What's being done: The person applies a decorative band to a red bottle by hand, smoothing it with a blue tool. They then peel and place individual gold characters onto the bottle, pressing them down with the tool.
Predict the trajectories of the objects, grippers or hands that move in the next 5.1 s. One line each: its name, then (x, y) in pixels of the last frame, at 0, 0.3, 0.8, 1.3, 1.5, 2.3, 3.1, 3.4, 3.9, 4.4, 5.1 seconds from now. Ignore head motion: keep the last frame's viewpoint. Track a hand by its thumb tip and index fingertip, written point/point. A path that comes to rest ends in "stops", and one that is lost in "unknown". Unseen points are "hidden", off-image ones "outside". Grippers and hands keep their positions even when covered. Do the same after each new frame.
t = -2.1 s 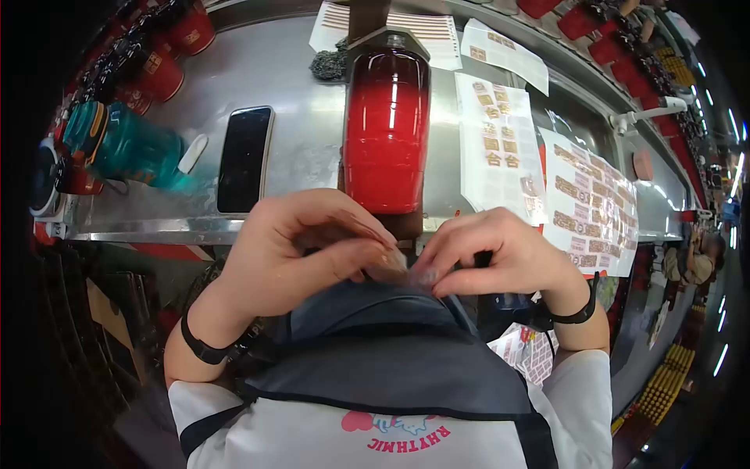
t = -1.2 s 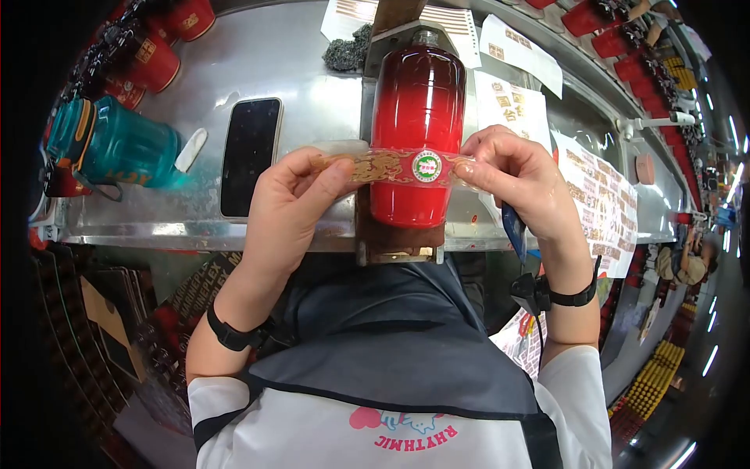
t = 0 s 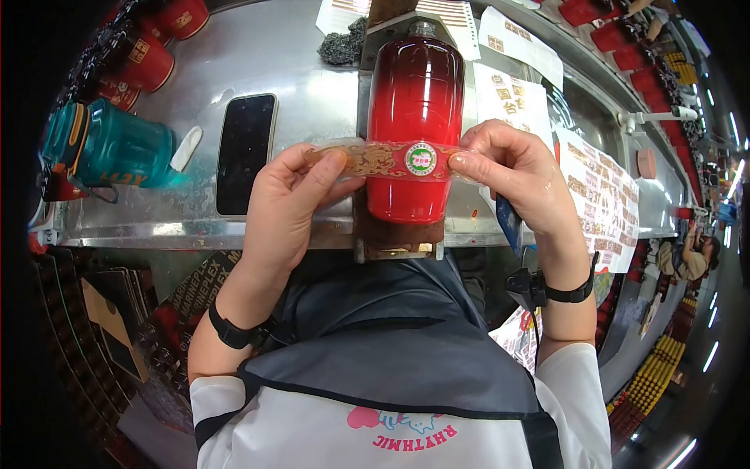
gold decorative decal band: (403, 159) (403, 160) (404, 159) (414, 160) (421, 161) (434, 161) (437, 161) (429, 158) (424, 160) (430, 160) (437, 158)
blue scraper tool: (509, 223) (511, 224) (511, 222) (509, 221) (510, 220) (534, 230) (539, 235) (521, 229) (511, 223) (521, 231) (512, 230)
left hand: (332, 156)/(348, 151) (331, 153)/(346, 156) (333, 154)/(347, 151) (333, 138)/(328, 110) (398, 144)/(354, 79) (432, 163)/(380, 76) (441, 169)/(411, 84) (440, 163)/(406, 83) (424, 164)/(400, 88) (430, 166)/(382, 74) unknown
right hand: (453, 158)/(460, 167) (457, 164)/(472, 170) (453, 157)/(460, 166) (453, 157)/(464, 167) (453, 157)/(465, 168) (475, 166)/(484, 174) (493, 169)/(491, 179) (476, 163)/(473, 173) (465, 161)/(462, 170) (477, 167)/(469, 177) (469, 165)/(461, 170)

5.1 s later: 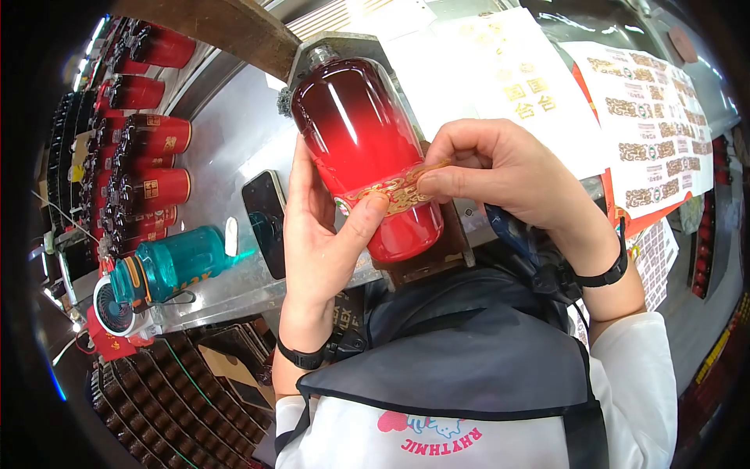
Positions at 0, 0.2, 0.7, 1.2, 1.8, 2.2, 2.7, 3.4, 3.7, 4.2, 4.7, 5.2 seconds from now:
blue scraper tool: (511, 233) (508, 233) (508, 232) (513, 232) (517, 232) (509, 228) (515, 261) (512, 248) (511, 243) (506, 235) (509, 231) (514, 231)
right hand: (423, 182)/(426, 185) (421, 180)/(425, 186) (419, 179)/(427, 183) (427, 181)/(432, 185) (431, 183)/(433, 186) (425, 178)/(431, 180) (431, 200)/(440, 193) (438, 182)/(444, 181) (436, 178)/(442, 178) (427, 177)/(433, 176) (423, 176)/(430, 175) (436, 176)/(435, 179)

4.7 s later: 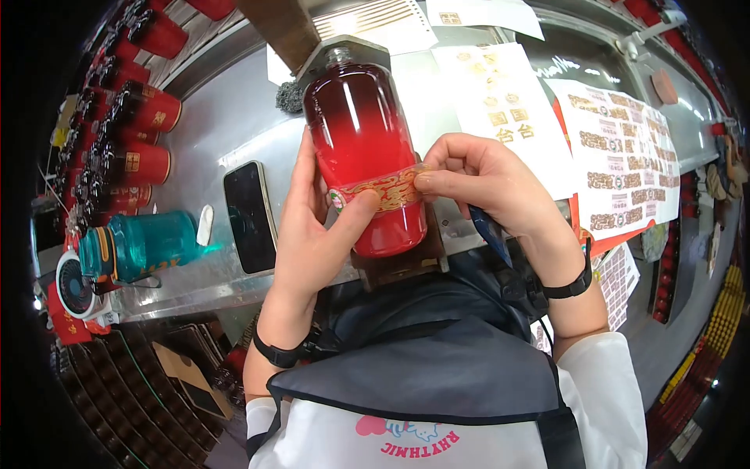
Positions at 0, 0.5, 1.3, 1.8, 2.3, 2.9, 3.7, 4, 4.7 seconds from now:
blue scraper tool: (490, 233) (494, 234) (485, 210) (455, 167) (451, 166) (382, 263) (432, 191) (441, 146) (404, 216)
left hand: (374, 192)/(321, 125) (371, 185)/(342, 131) (356, 186)/(341, 139) (356, 184)/(339, 140) (352, 185)/(342, 137) (399, 250)/(309, 148) (381, 241)/(306, 146) (381, 242)/(309, 146) (377, 247)/(302, 148)
right hand: (418, 178)/(422, 179) (431, 179)/(428, 182) (496, 131)/(462, 176) (448, 160)/(437, 139) (455, 162)/(442, 143) (419, 282)/(389, 283) (437, 187)/(423, 162) (440, 163)/(431, 144) (442, 228)/(402, 221)

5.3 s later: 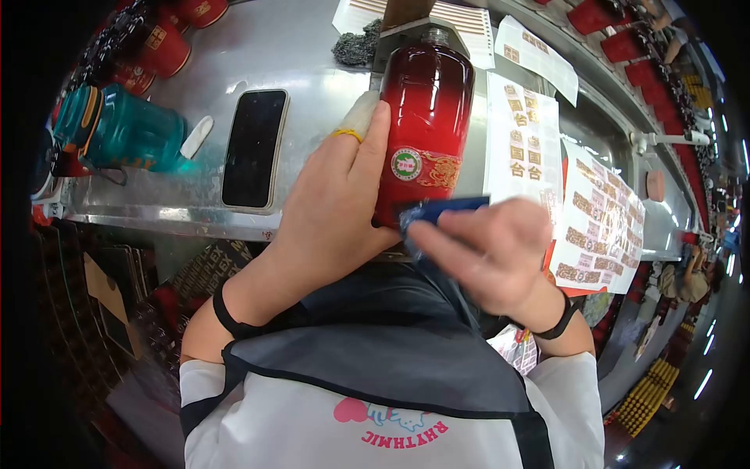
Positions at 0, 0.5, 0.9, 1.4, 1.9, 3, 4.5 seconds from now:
blue scraper tool: (438, 218) (444, 200) (482, 196) (468, 240) (459, 257) (477, 235) (471, 217)
left hand: (396, 214)/(386, 102) (398, 222)/(389, 111) (409, 229)/(390, 113) (442, 189)/(386, 76) (444, 159)/(408, 79) (387, 171)/(370, 98) (386, 171)/(368, 166)
right hand: (449, 255)/(419, 233) (464, 259)/(438, 226) (471, 211)/(480, 178) (461, 186)/(457, 196) (431, 202)/(454, 195) (451, 193)/(454, 191) (441, 170)/(469, 122)

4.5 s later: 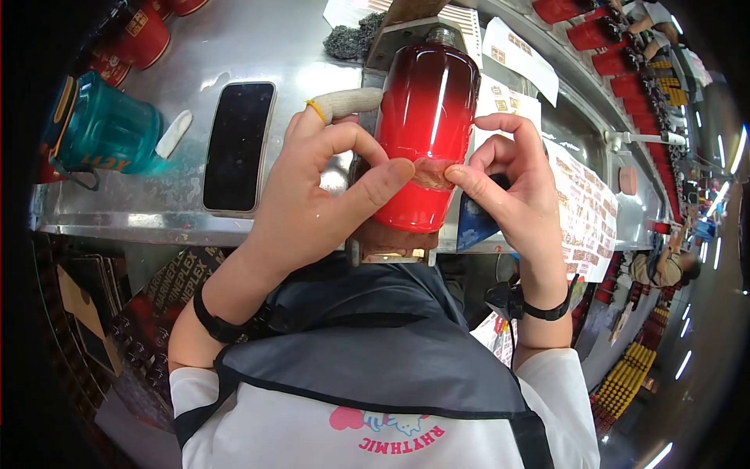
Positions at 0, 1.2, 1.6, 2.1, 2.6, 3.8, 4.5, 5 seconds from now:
red gradient bottle: (423, 132) (431, 131) (429, 130) (439, 129) (439, 129) (422, 132) stops
gold decorative decal band: (429, 175) (435, 179) (415, 171) (445, 178) (469, 189) (413, 169) (426, 169) (423, 173)
blue scraper tool: (478, 218) (486, 207) (495, 205) (497, 220) (503, 214) (474, 226) (474, 224) (468, 225)
left hand: (399, 172)/(376, 167) (398, 169)/(387, 166) (376, 150)/(369, 151) (425, 195)/(415, 183) (456, 212)/(447, 209) (371, 140)/(365, 120) (430, 168)/(397, 80) (422, 158)/(385, 80)
right hand: (449, 172)/(475, 125) (457, 178)/(465, 165) (476, 154)/(480, 140) (469, 182)/(468, 151) (475, 180)/(471, 163) (462, 165)/(458, 129) (470, 168)/(456, 129) (454, 168)/(451, 125)

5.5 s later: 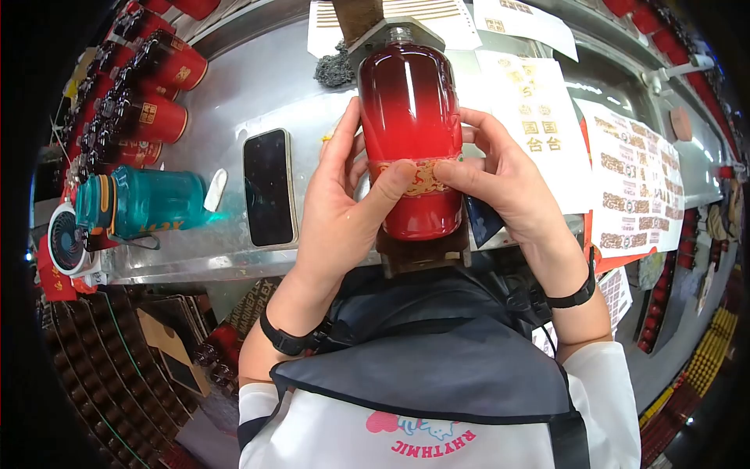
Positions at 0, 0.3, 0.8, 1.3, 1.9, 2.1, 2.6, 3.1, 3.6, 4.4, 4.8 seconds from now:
red gradient bottle: (411, 136) (411, 137) (412, 137) (406, 138) (409, 139) (407, 138) (406, 139) (404, 139) (394, 141) stops
blue scraper tool: (483, 220) (482, 218) (500, 216) (479, 216) (482, 217) (481, 220) (478, 218) (462, 162) (448, 184) (423, 214) (404, 238)
left hand: (410, 165)/(362, 104) (405, 164)/(362, 105) (432, 243)/(346, 116) (410, 172)/(353, 106) (373, 158)/(357, 111) (364, 157)/(358, 114) (386, 171)/(363, 115) (401, 181)/(358, 112) (439, 255)/(350, 112) (430, 239)/(348, 116) (434, 238)/(345, 116)
right hand: (436, 169)/(444, 115) (433, 170)/(443, 115) (458, 164)/(456, 118) (433, 163)/(433, 123) (439, 162)/(436, 125) (433, 166)/(433, 130) (438, 161)/(434, 129) (456, 177)/(456, 115) (471, 196)/(433, 163) (455, 248)/(406, 214) (432, 268)/(389, 246)

